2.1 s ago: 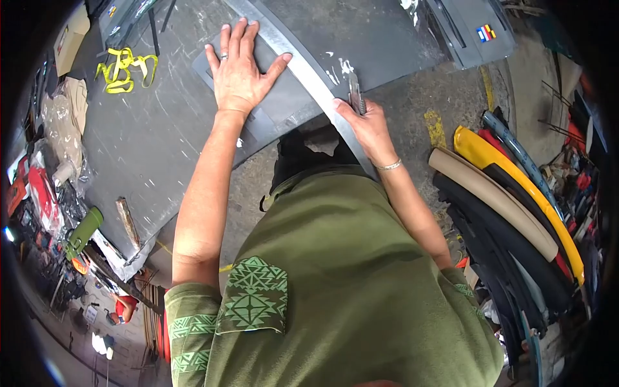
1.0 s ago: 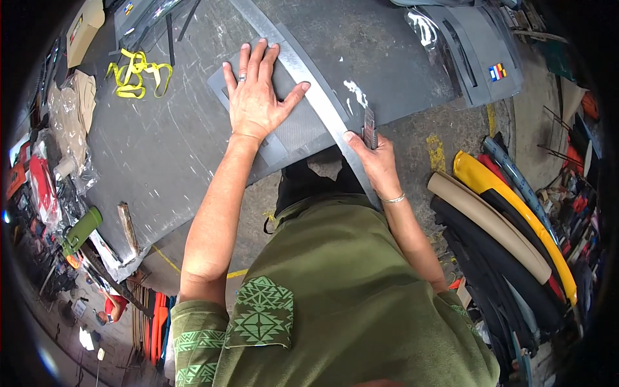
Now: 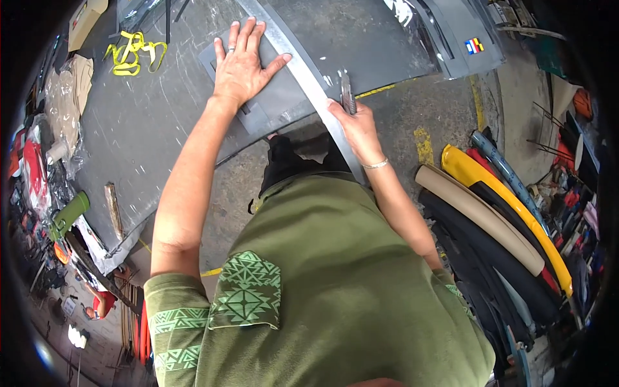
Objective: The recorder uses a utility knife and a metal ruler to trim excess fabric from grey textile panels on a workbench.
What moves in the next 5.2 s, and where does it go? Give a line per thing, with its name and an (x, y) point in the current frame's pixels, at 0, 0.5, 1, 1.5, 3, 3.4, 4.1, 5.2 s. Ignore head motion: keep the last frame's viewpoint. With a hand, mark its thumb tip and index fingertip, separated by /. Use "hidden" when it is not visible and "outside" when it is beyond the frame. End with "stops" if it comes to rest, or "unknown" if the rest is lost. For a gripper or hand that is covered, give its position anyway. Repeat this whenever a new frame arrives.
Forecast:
long metal ruler: (301, 70) (304, 75) (303, 76) (304, 76) (312, 83) (313, 83) hidden (316, 82)
utility knife: (347, 94) (343, 89) (343, 89) (344, 90) (295, 34) (294, 34) hidden (321, 74)
left hand: (291, 60)/(264, 23) (297, 71)/(262, 21) unknown
right hand: (331, 105)/(331, 108) (328, 101)/(328, 102) (329, 99)/(327, 99) (329, 100)/(328, 103) (307, 47)/(299, 19) (305, 47)/(296, 20) unknown

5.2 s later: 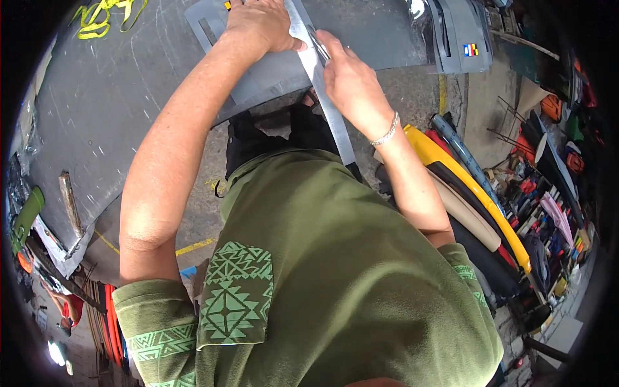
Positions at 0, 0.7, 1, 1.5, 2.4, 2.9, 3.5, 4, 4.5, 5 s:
long metal ruler: (307, 53) (312, 58) (314, 59) hidden hidden hidden (304, 62) (306, 52) (299, 49) (295, 31)
utility knife: (320, 46) (332, 64) (393, 87) (413, 33) (314, 34) (312, 35) (309, 38) (369, 39) (433, 51) (333, 103)
right hand: (331, 68)/(328, 33) (339, 83)/(336, 51) (426, 96)/(389, 56) (410, 28)/(420, 5) outside outside outside outside (425, 72)/(433, 58) (331, 105)/(337, 102)

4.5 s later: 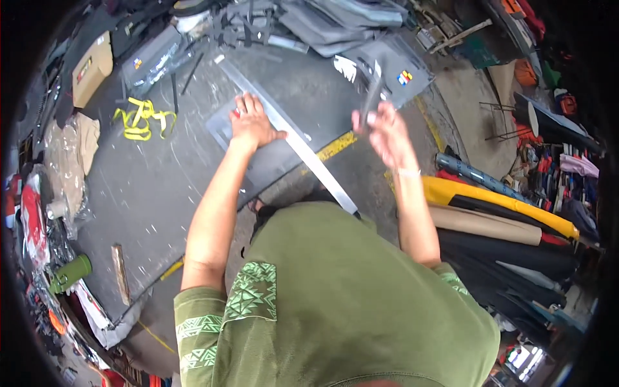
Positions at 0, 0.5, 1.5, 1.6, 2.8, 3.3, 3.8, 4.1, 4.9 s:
long metal ruler: (292, 139) (285, 127) (266, 107) (261, 105) (270, 142) (271, 142) (271, 144) (265, 147) (264, 143)
utility knife: (369, 100) (330, 173) (338, 162) (337, 163) (318, 166) (317, 162) (316, 162) (307, 173) (311, 173)
left hand: (288, 137)/(255, 96) (287, 134)/(256, 96) (253, 134)/(239, 117) (252, 132)/(237, 116) (246, 130)/(236, 113) (248, 131)/(235, 113) (255, 132)/(235, 113) (241, 135)/(232, 113) (245, 134)/(234, 113)
right hand: (371, 117)/(374, 105) (329, 175)/(334, 172) (327, 163)/(334, 168) (325, 163)/(332, 168) (309, 172)/(315, 172) (306, 169)/(312, 168) (306, 168)/(310, 169) (298, 176)/(306, 175) (303, 178)/(309, 172)

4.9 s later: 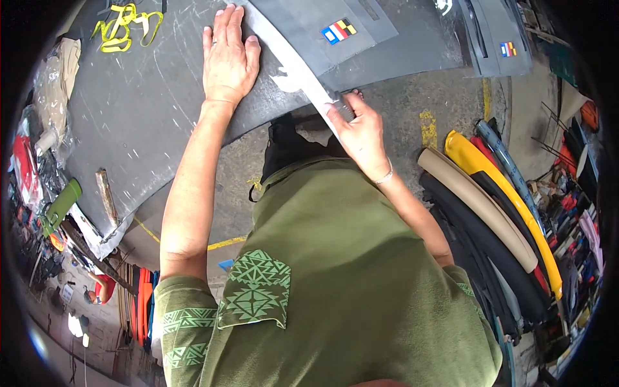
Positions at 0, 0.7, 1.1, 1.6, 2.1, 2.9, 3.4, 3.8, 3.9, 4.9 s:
long metal ruler: (284, 53) (292, 57) (294, 57) (295, 57) (296, 59) (297, 59) (297, 61) (300, 59) (297, 57) (294, 55)
utility knife: (341, 105) (353, 94) (355, 94) (356, 94) stops
left hand: (257, 37)/(246, 7) (280, 42)/(246, 7) unknown

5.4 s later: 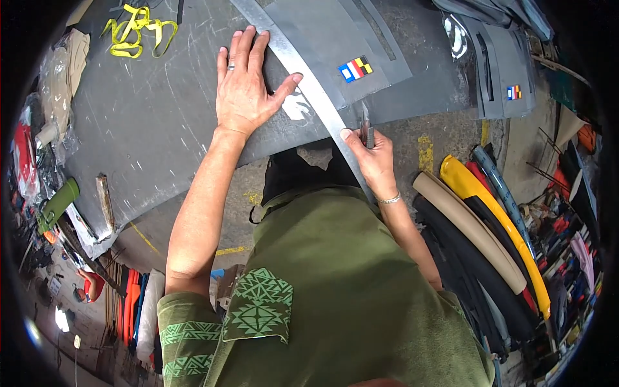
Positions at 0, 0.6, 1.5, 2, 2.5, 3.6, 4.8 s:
long metal ruler: (308, 84) (308, 84) (314, 88) (310, 84) (313, 87) (321, 97) (331, 94)
utility knife: (367, 131) (368, 132) (359, 113) (356, 110) (383, 101) (299, 41) (304, 44)
right hand: (346, 132)/(353, 142) (347, 135)/(350, 140) (342, 121)/(341, 124) (341, 119)/(341, 120) (380, 115)/(389, 85) (317, 57)/(303, 28) (324, 57)/(314, 28)

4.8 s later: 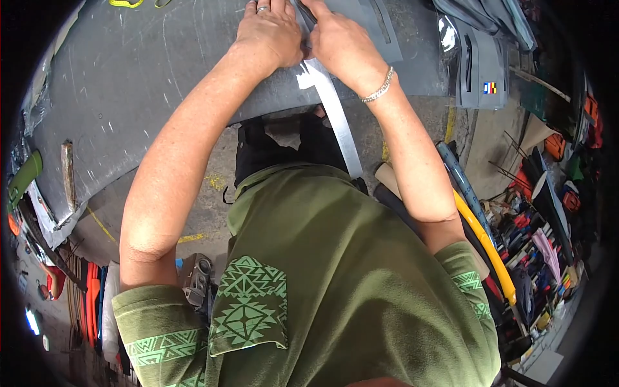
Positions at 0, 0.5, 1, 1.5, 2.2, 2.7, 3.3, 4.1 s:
utility knife: (306, 15) (319, 44) (339, 75) (420, 98) (429, 50) (324, 47) (316, 48) (309, 50)
right hand: (324, 28)/(318, 2) (333, 64)/(327, 34) (348, 97)/(343, 63) (407, 111)/(421, 82) (462, 24)/(450, 14) outside outside outside

